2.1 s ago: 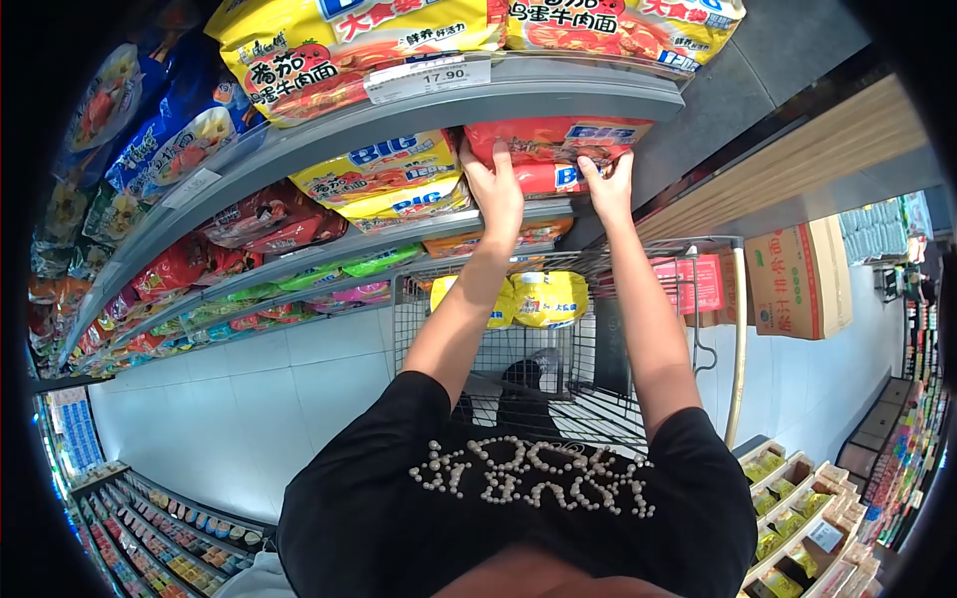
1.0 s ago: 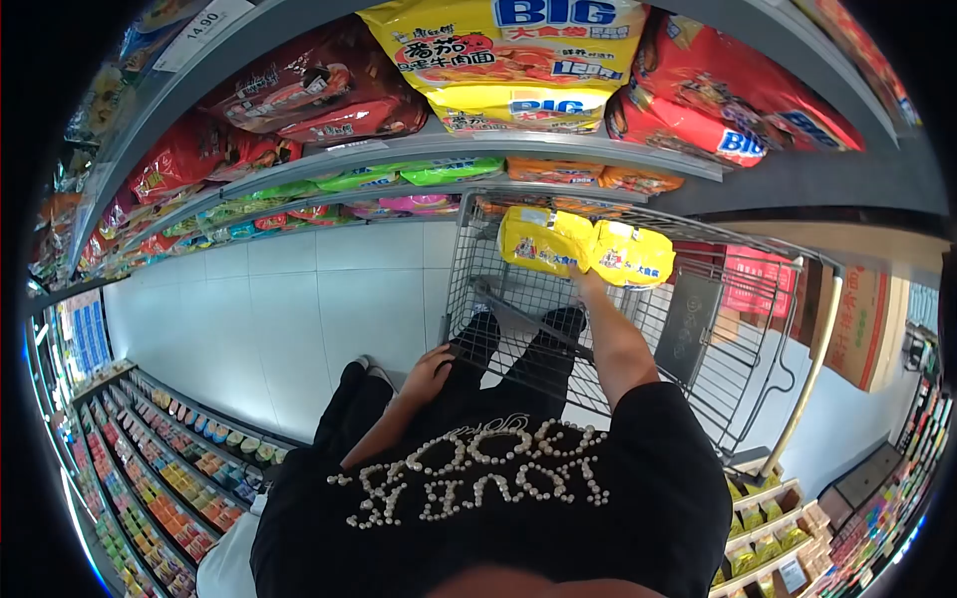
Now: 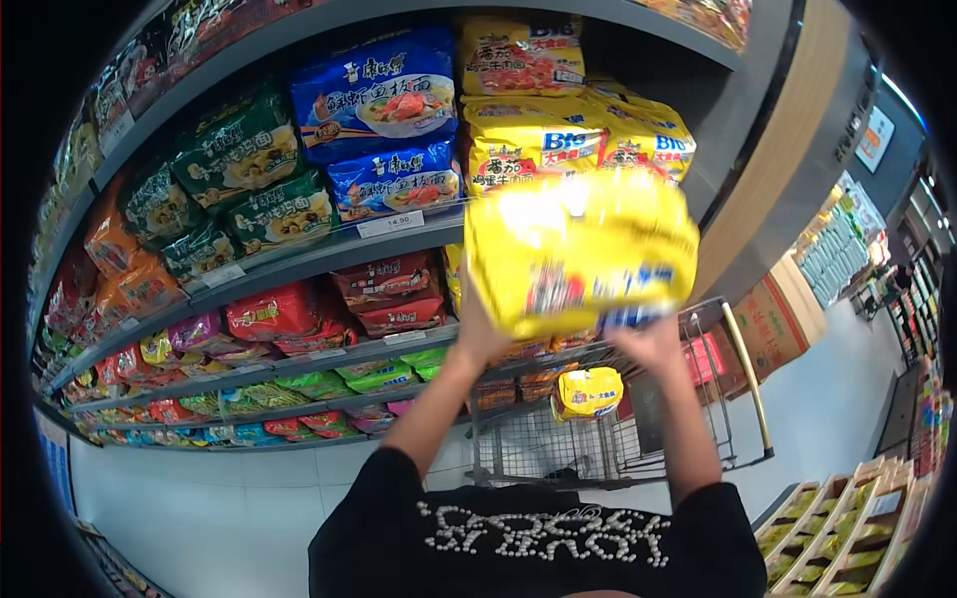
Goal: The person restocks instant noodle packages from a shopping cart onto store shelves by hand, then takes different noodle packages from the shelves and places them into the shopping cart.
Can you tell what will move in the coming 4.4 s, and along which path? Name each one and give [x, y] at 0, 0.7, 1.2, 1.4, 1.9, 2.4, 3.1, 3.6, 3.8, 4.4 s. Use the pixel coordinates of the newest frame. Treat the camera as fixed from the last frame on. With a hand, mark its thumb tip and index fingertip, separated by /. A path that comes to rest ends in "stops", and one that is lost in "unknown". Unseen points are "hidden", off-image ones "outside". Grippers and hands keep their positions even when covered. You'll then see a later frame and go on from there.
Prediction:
yellow BIG noodle multipack: [577, 251] [551, 70] [528, 71] [529, 73] [537, 89] hidden hidden hidden hidden hidden
left hand: [542, 316]/[501, 250] [542, 72]/[484, 38] [547, 88]/[543, 53] [542, 115]/[535, 78] [485, 478]/[489, 461] [494, 487]/[496, 479] [494, 480]/[495, 475] stops
right hand: [607, 328]/[627, 279] [603, 73]/[619, 55] [594, 71]/[596, 72] [593, 88]/[594, 89] [561, 480]/[562, 474] [568, 492]/[570, 488] stops

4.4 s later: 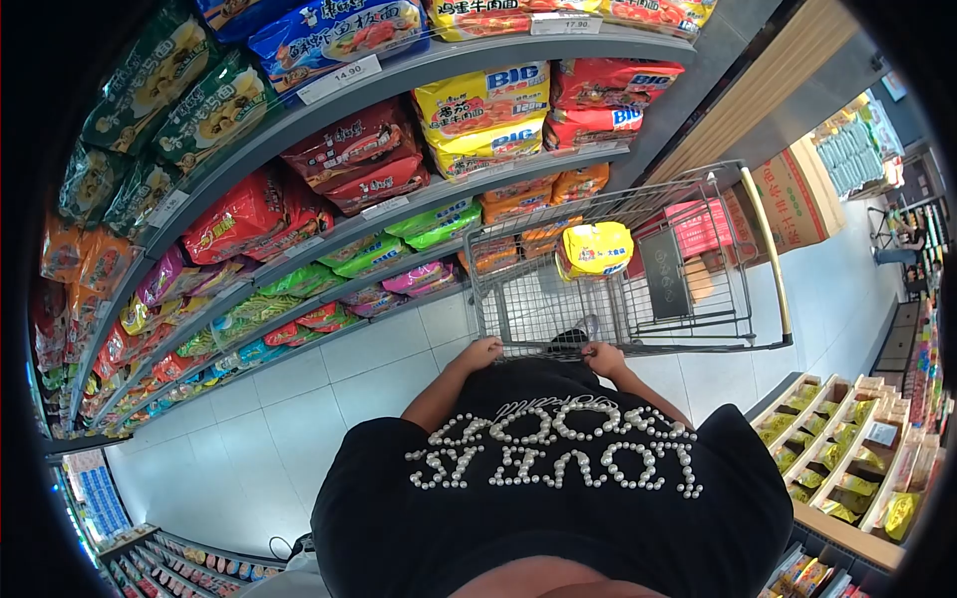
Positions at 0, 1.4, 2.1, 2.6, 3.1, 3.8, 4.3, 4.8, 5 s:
yellow BIG noodle multipack: [595, 250] [595, 250] [595, 250] [595, 250] [597, 247] [590, 289] [547, 287] [561, 304] [655, 336]
left hand: [501, 351]/[502, 346] [501, 352]/[502, 347] [502, 351]/[502, 346] [501, 362]/[501, 357] [506, 374]/[503, 362] [505, 353]/[501, 346] [522, 272]/[554, 274] [520, 261]/[568, 269] [548, 254]/[594, 263]

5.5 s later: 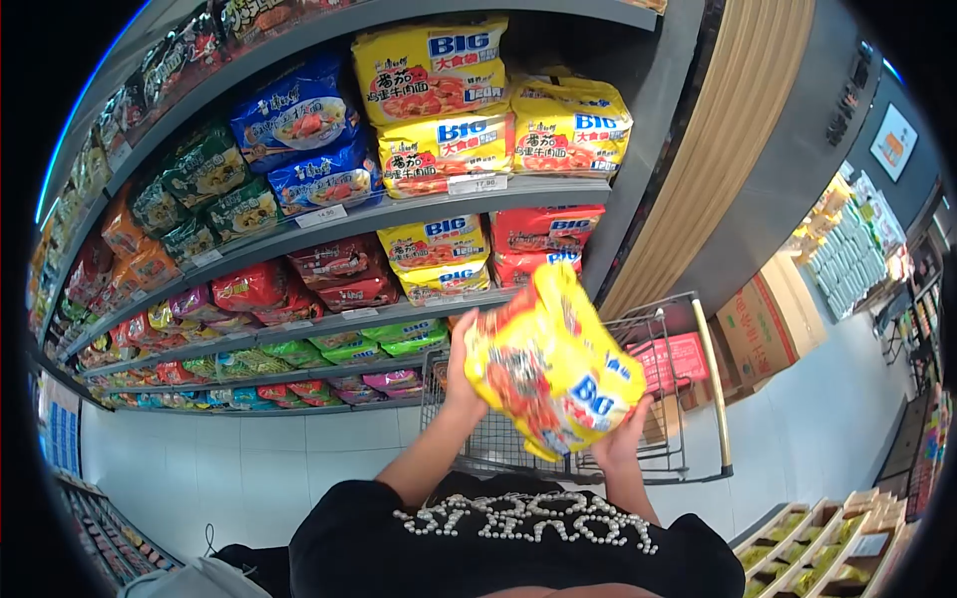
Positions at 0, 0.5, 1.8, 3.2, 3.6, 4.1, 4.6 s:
yellow BIG noodle multipack: [553, 363] [641, 196] [563, 62] [570, 71] stops
left hand: [453, 329]/[484, 312] [560, 167]/[586, 156] [467, 115]/[455, 80] [459, 206]/[442, 176] [451, 193]/[439, 183] stops
right hand: [651, 396]/[606, 372] [607, 291]/[701, 254] [543, 113]/[572, 78] [541, 204]/[556, 167] stops

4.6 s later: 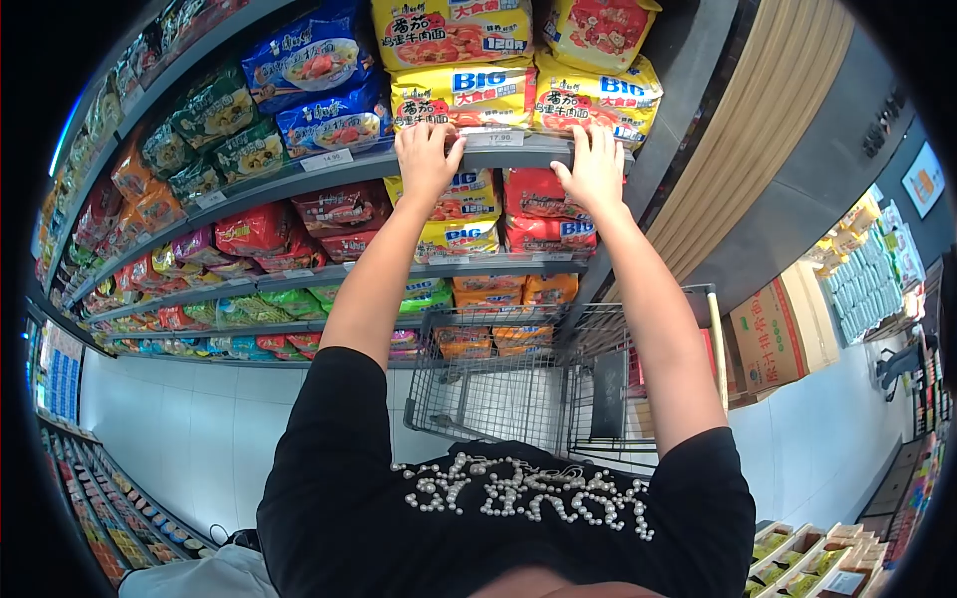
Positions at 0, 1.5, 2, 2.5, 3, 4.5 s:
yellow BIG noodle multipack: [600, 31] [600, 31] [600, 31] [600, 31] [600, 31] [620, 51]
right hand: [560, 164]/[578, 127] [549, 163]/[579, 111] [549, 165]/[567, 117] [549, 163]/[570, 115] [549, 162]/[575, 115] [620, 49]/[709, 53]

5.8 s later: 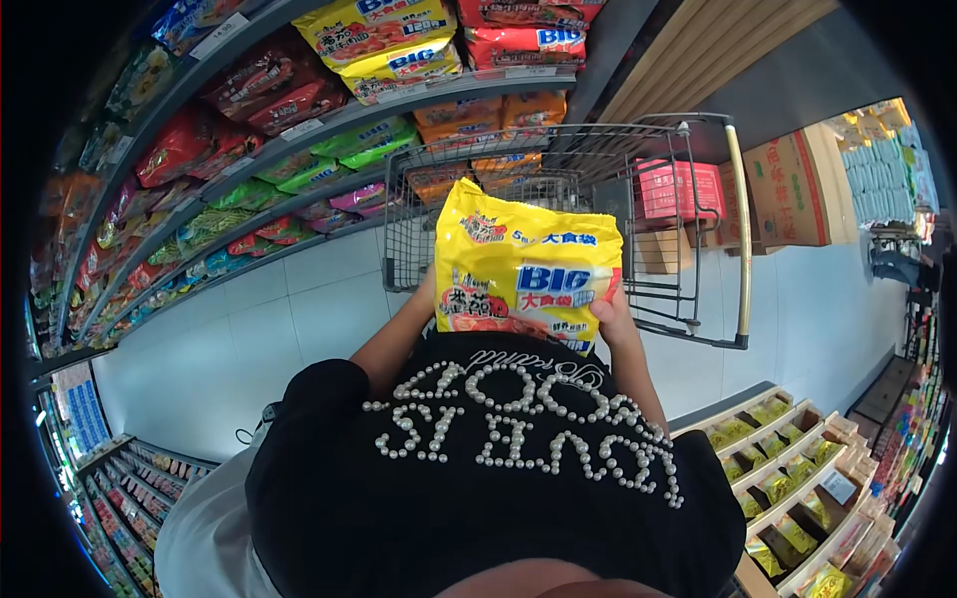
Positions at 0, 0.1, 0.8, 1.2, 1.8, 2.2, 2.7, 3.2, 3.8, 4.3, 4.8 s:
yellow BIG noodle multipack: [526, 272] [529, 270] [531, 272] [525, 278] [524, 280] [524, 280] [517, 268] [426, 233] [387, 216] [483, 208] [542, 185]
left hand: [453, 234]/[480, 230] [451, 234]/[478, 230] [427, 239]/[465, 197] [446, 248]/[455, 207] [451, 220]/[462, 227] [451, 227]/[456, 235] [446, 208]/[454, 215] [365, 184]/[379, 193] [357, 173]/[374, 190] [448, 173]/[460, 179] [528, 180]/[520, 171]
right hand: [593, 307]/[597, 245] [593, 303]/[596, 249] [598, 345]/[634, 245] [617, 292]/[606, 255] [602, 283]/[601, 253] [601, 284]/[601, 253] [599, 265]/[590, 244] [498, 218]/[494, 208] [429, 212]/[437, 210] [532, 221]/[519, 219] [582, 184]/[574, 185]

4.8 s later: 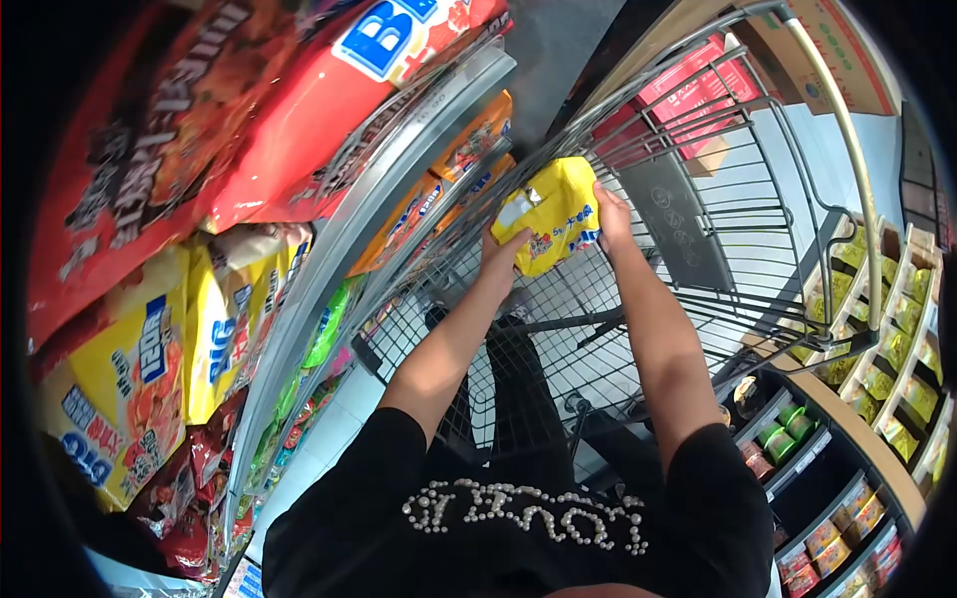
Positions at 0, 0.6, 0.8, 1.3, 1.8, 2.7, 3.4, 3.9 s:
left hand: [529, 232]/[505, 216] [511, 222]/[504, 220] [508, 237]/[505, 234] [456, 416]/[447, 408] [450, 467]/[450, 447] [411, 446]/[406, 434] [380, 436]/[388, 435] outside/[231, 589]
right hand: [598, 183]/[586, 184] [598, 206]/[571, 189] [601, 232]/[581, 228] [524, 367]/[518, 363] [478, 446]/[481, 433] [459, 413]/[462, 404] unknown

